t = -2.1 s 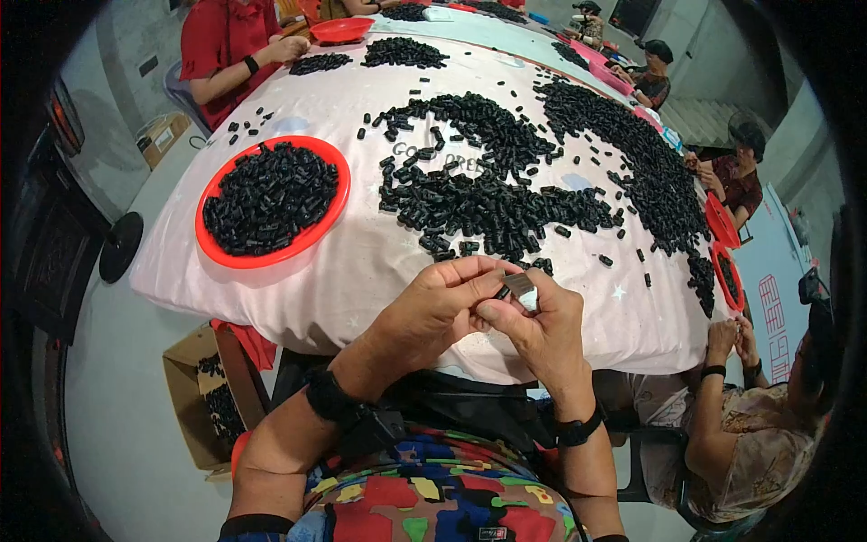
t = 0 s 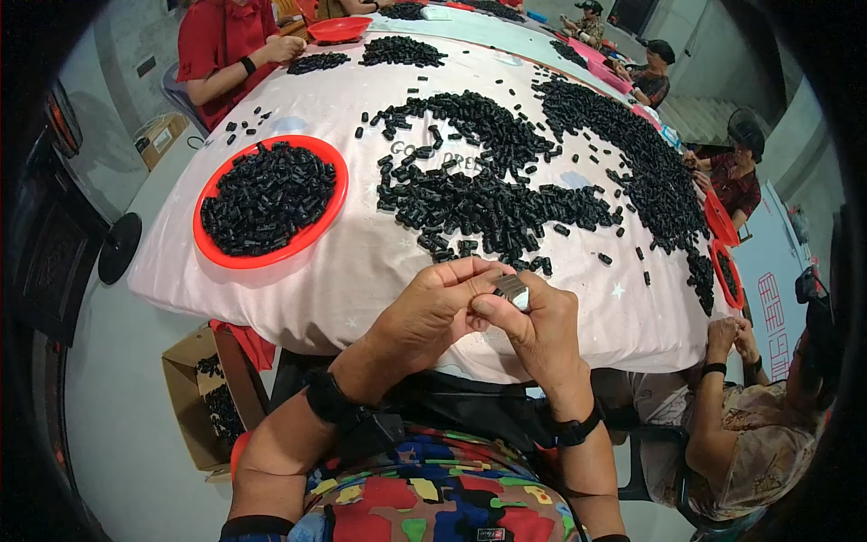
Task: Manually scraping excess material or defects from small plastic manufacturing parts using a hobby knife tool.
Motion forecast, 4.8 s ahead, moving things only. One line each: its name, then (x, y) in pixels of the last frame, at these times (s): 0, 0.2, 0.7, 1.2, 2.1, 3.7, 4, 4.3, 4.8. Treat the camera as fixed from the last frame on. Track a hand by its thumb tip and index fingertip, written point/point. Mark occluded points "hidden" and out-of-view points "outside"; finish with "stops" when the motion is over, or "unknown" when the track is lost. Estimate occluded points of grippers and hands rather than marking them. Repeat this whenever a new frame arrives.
white-handled hobby knife: (518, 295) (516, 296) (550, 274) (537, 274) (523, 276) (553, 292) stops
small black plastic part: hidden hidden hidden hidden (456, 270) (496, 291) (505, 296) stops
left hand: (491, 276)/(509, 275) (489, 275)/(508, 272) (492, 270)/(509, 272) (279, 162)/(289, 160) (456, 276)/(459, 257) (490, 266)/(511, 270) (493, 276)/(516, 274) (495, 274)/(517, 268) (501, 280)/(518, 278)
right hand: (477, 301)/(501, 294) (477, 302)/(496, 293) (523, 270)/(520, 281) (514, 265)/(509, 277) (498, 271)/(496, 276) (513, 286)/(505, 273) (522, 285)/(507, 274) (510, 291)/(505, 273) (517, 279)/(508, 273)

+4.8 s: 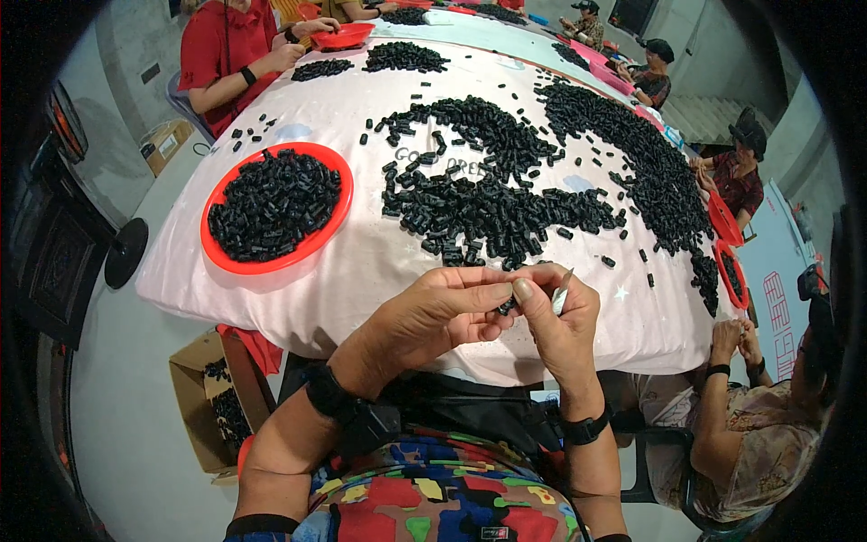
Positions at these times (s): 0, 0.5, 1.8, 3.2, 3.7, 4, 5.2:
white-handled hobby knife: (561, 295) (537, 299) (531, 300) (552, 312) (554, 305) (590, 289) (525, 297)
small black plastic part: (508, 304) (504, 288) (508, 294) (503, 294) (510, 273) (508, 268) (503, 293)
left hand: (504, 284)/(521, 282) (494, 269)/(516, 284) (500, 277)/(521, 282) (497, 272)/(514, 288) (496, 263)/(513, 264) (492, 256)/(512, 262) (492, 287)/(515, 278)
right hand: (520, 283)/(511, 277) (499, 305)/(513, 302) (484, 309)/(514, 300) (511, 306)/(519, 280) (515, 285)/(524, 278) (557, 275)/(564, 285) (481, 308)/(505, 294)

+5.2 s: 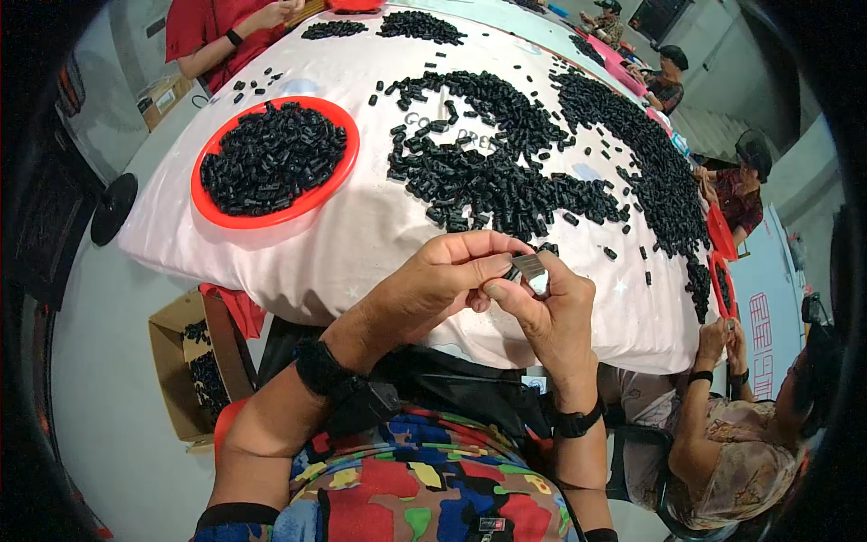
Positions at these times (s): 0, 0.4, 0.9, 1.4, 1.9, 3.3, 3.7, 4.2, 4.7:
white-handled hobby knife: (535, 276) (535, 278) (534, 279) (531, 280) (538, 282) (557, 284) (564, 281) (545, 277) (538, 277)
small black plastic part: (512, 270) (512, 272) (511, 274) (510, 276) (514, 273) (507, 265) (517, 248) (511, 258) (512, 267)
left hand: (503, 262)/(525, 255) (501, 263)/(522, 256) (502, 265)/(522, 258) (503, 266)/(521, 261) (502, 263)/(524, 259) (500, 252)/(520, 250) (497, 239)/(517, 238) (498, 249)/(521, 249) (504, 258)/(528, 256)
right hand: (489, 283)/(513, 272) (487, 287)/(514, 276) (487, 287)/(512, 276) (486, 288)/(511, 280) (490, 289)/(510, 279) (514, 279)/(527, 252) (519, 270)/(527, 253) (503, 279)/(518, 270) (494, 283)/(509, 269)

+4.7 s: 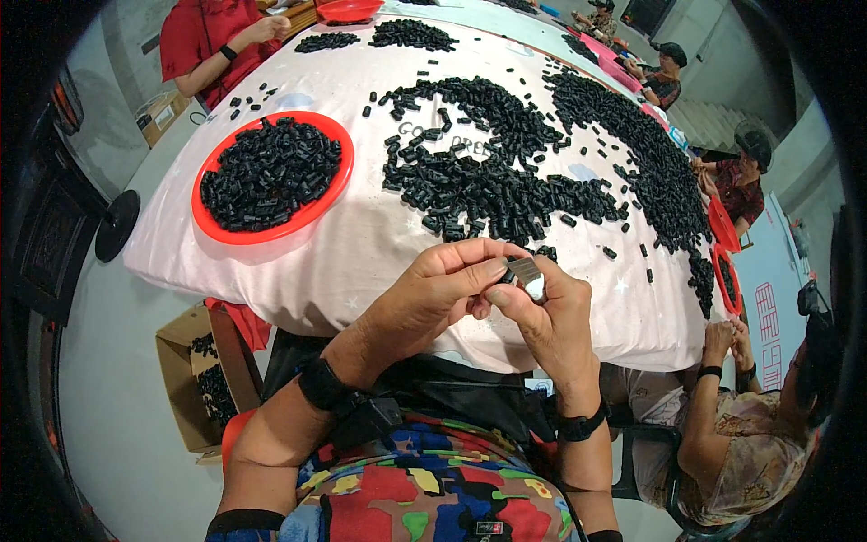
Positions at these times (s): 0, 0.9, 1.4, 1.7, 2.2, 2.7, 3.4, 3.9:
white-handled hobby knife: (532, 282) (521, 286) (519, 285) (550, 287) (533, 286) (529, 285) (526, 283) (546, 296)
right hand: (489, 289)/(504, 274) (484, 293)/(502, 279) (482, 292)/(502, 279) (502, 279)/(517, 261) (490, 289)/(505, 283) (481, 294)/(506, 284) (484, 292)/(501, 281) (505, 286)/(513, 254)

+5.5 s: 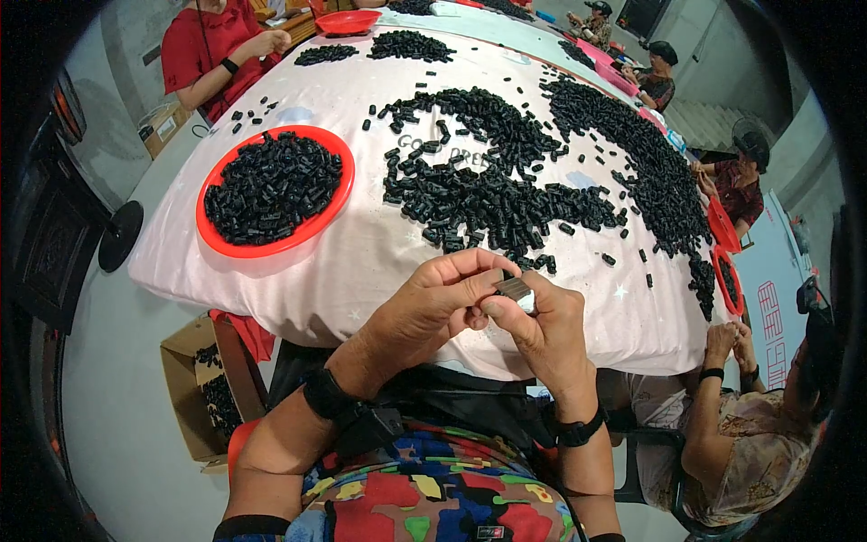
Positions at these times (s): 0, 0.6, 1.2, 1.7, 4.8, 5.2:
white-handled hobby knife: (522, 297) (525, 296) (524, 303) (557, 291) (341, 99) (409, 127)
left hand: (495, 275)/(514, 274) (492, 275)/(511, 273) (489, 270)/(509, 269) (499, 275)/(511, 268) (343, 140)/(397, 140) (378, 139)/(457, 152)
right hand: (483, 305)/(505, 297) (485, 304)/(510, 304) (484, 306)/(505, 295) (511, 283)/(511, 275) (703, 329)/(701, 332) (678, 331)/(677, 333)

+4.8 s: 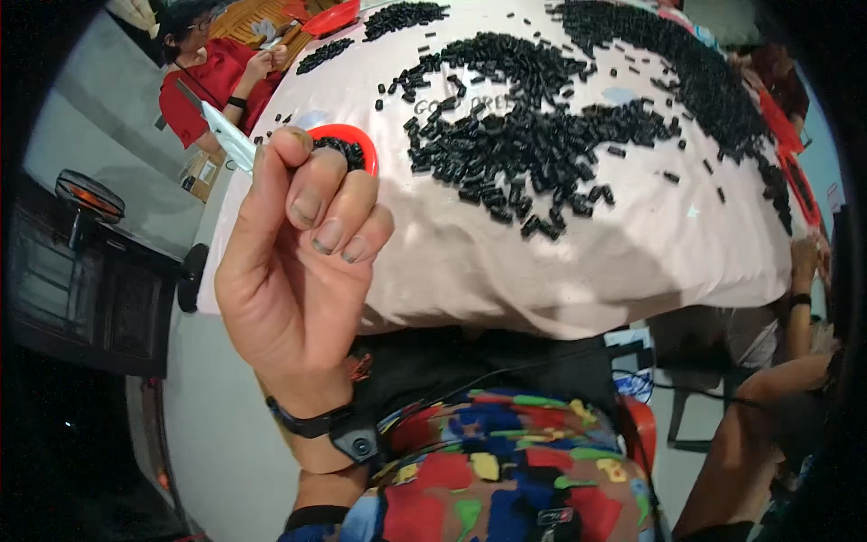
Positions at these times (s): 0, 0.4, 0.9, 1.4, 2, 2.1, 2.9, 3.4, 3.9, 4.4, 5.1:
white-handled hobby knife: (228, 135) (292, 123) (383, 145) (551, 144) (615, 145) (615, 149) (571, 208) (588, 207) (596, 203) (605, 198) (577, 220)
small black plastic part: hidden hidden hidden hidden hidden hidden (510, 205) (527, 202) (540, 203) (535, 208) (532, 216)
left hand: (257, 160)/(288, 140) (275, 146)/(357, 118) (370, 167)/(447, 163) (534, 209)/(556, 226) (543, 229)/(544, 211) (535, 225)/(536, 211) (493, 199)/(530, 180) (497, 193)/(521, 180) (510, 205)/(539, 198) (511, 201)/(540, 207) (516, 200)/(542, 206)
right hand: (794, 248)/(793, 251) (771, 251)/(770, 254) (719, 242)/(717, 224) (539, 152)/(520, 180) (625, 115)/(592, 118) (625, 122)/(593, 121) (531, 224)/(534, 218) (536, 217)/(549, 203) (542, 211)/(545, 189) (557, 193)/(550, 186) (524, 242)/(548, 233)

